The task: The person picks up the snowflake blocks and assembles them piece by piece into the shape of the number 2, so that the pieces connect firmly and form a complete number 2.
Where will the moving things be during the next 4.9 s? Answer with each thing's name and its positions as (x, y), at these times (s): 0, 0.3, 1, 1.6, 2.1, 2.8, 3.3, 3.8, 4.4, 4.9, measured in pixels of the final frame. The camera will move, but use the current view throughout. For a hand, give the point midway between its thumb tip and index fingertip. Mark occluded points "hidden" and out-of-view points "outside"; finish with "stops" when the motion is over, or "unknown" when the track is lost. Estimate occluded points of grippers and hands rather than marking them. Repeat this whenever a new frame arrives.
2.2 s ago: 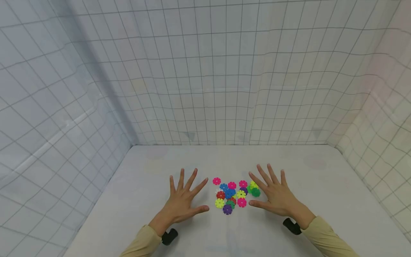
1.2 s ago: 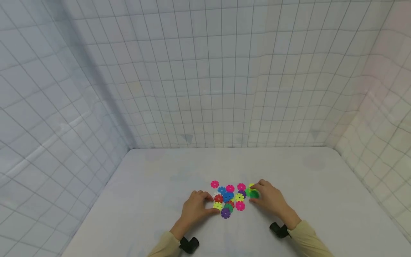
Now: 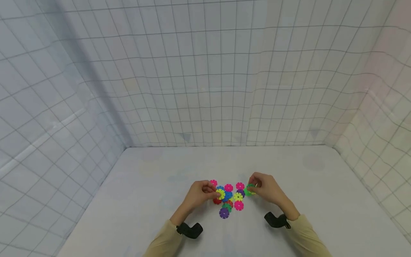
neon yellow snowflake block: (220, 194) (226, 176) (227, 167) (228, 170) (231, 172) (228, 174) (226, 175) (228, 176) (228, 173) (230, 175)
dark green snowflake block: (251, 187) (242, 171) (243, 168) (241, 171) (240, 172) (236, 174) (235, 175) (236, 176) (240, 171) (239, 176)
left hand: (211, 193) (217, 176) (217, 168) (218, 171) (220, 174) (218, 175) (217, 176) (218, 178) (217, 176) (220, 178)
right hand: (242, 187) (238, 172) (239, 169) (237, 172) (236, 176) (233, 179) (233, 181) (234, 182) (239, 178) (237, 179)

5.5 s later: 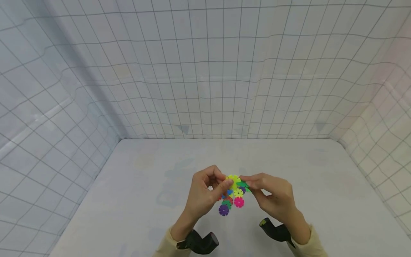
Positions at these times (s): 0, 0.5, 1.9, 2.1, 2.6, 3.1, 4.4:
neon yellow snowflake block: (233, 182) (232, 174) (216, 170) (215, 170) (214, 170) (217, 172) (228, 176)
dark green snowflake block: (242, 184) (240, 175) (224, 166) (223, 165) (223, 166) (226, 168) (236, 177)
neon yellow snowflake block: (256, 186) (256, 186) (255, 181) (254, 180) (250, 173) (245, 172) (248, 176)
left hand: (222, 183) (223, 172) (209, 166) (208, 165) (208, 165) (209, 168) (220, 175)
right hand: (239, 187) (236, 178) (249, 183) (250, 180) (243, 171) (241, 170) (241, 174)

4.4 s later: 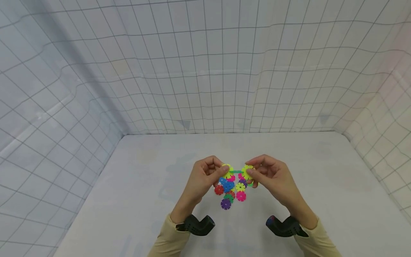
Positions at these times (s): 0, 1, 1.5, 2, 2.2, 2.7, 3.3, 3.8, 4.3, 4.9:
neon yellow snowflake block: (228, 171) (227, 172) (226, 171) (223, 172) (220, 175) (211, 170) hidden hidden hidden (209, 171)
dark green snowflake block: (236, 172) (237, 173) (237, 174) (234, 174) (231, 175) (225, 168) (221, 166) (218, 166) (221, 168) (223, 166)
neon yellow snowflake block: (247, 171) (247, 173) (245, 173) (241, 174) (239, 175) (232, 167) (228, 164) (226, 163) (228, 164) (230, 164)
translucent yellow snowflake block: (255, 182) (255, 182) (255, 182) (255, 182) (255, 182) (255, 182) (253, 181) (246, 166) (241, 165) (238, 167)
left hand: (220, 171) (222, 175) (223, 175) (226, 173) (225, 179) (216, 170) (212, 167) (211, 166) (213, 167) (215, 169)
right hand: (241, 169) (242, 172) (241, 173) (237, 172) (235, 173) (244, 176) (250, 180) (243, 166) (239, 167) (237, 171)

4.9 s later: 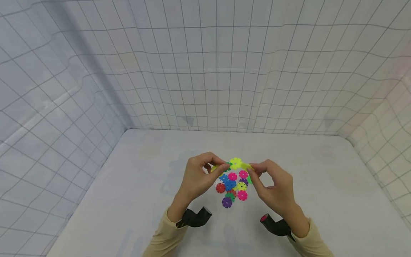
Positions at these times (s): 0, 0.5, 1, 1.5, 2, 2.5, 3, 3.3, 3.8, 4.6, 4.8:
neon yellow snowflake block: (215, 169) (216, 170) (216, 171) (214, 170) (207, 167) (207, 165) hidden hidden hidden hidden hidden
dark green snowflake block: (228, 165) (230, 166) (232, 168) (226, 167) (222, 165) (221, 166) (220, 166) (220, 166) (219, 166) stops
neon yellow snowflake block: (236, 163) (237, 164) (238, 166) (235, 166) (228, 161) (227, 161) (227, 161) (227, 161) (226, 160) stops
translucent yellow snowflake block: (246, 166) (246, 166) (246, 169) (243, 167) (237, 162) (237, 161) (236, 160) stops
left hand: (221, 167) (223, 168) (225, 171) (222, 169) (215, 164) (215, 163) (213, 162) stops
right hand: (243, 170) (242, 171) (243, 174) (239, 172) (245, 168) (245, 179) (245, 181) (246, 182) (246, 182) (247, 179) (247, 173)

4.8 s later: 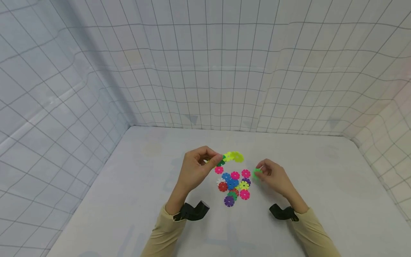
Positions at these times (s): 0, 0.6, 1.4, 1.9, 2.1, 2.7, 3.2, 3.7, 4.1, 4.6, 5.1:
neon yellow snowflake block: hidden (210, 162) (213, 164) (216, 166) (218, 166) (216, 168) (216, 170) (218, 171) (218, 172) (220, 168) (221, 164)
dark green snowflake block: (222, 161) (224, 162) (227, 162) (229, 164) (228, 165) (226, 168) (224, 170) (224, 173) (223, 175) (223, 174) (231, 163)
neon yellow snowflake block: (229, 156) (231, 157) (234, 161) (237, 163) (237, 163) (236, 163) (233, 165) (234, 168) (234, 171) (233, 170) (239, 164)
translucent yellow snowflake block: (238, 157) (240, 159) (244, 164) (246, 167) (245, 167) (241, 170) (240, 173) (240, 177) (241, 179) (241, 178) (248, 170)
light green snowflake block: (257, 173) (256, 170) (254, 174) (255, 175) (254, 175) (252, 177) (249, 178) (248, 180) (248, 183) (247, 181) (253, 176)
left hand: (214, 159) (217, 160) (220, 164) (223, 167) (224, 167) (231, 170) (230, 174) (230, 178) (228, 180) (232, 180) (226, 161)
right hand: (250, 172) (251, 167) (250, 171) (250, 171) (249, 171) (247, 173) (244, 174) (244, 178) (243, 180) (242, 179) (247, 174)

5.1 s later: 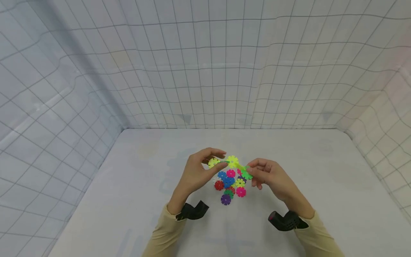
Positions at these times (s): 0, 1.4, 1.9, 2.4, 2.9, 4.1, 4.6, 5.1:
neon yellow snowflake block: (214, 163) (234, 142) (233, 139) (224, 145) (220, 146) (225, 144) (230, 135) (245, 127)
dark green snowflake block: (224, 161) (245, 145) (243, 142) (233, 148) (228, 149) (231, 149) (238, 140) (254, 131)
neon yellow snowflake block: (232, 162) (254, 148) (252, 146) (242, 151) (237, 152) (239, 154) (246, 144) (261, 136)
translucent yellow snowflake block: (241, 168) (261, 153) (258, 153) (248, 158) (242, 161) (241, 164) (247, 152) (264, 144)
light green snowflake block: (247, 173) (268, 161) (263, 163) (252, 166) (245, 169) (242, 172) (249, 161) (264, 152)
red snowflake block: (219, 185) (217, 182) (224, 173) (240, 178) (241, 178) (239, 180) (246, 170) (261, 161)
left hand: (219, 160) (212, 184) (219, 176) (231, 181) (232, 182) (233, 184) (229, 177) (220, 189)
right hand: (241, 171) (264, 160) (260, 164) (248, 169) (241, 171) (239, 178) (245, 166) (261, 157)

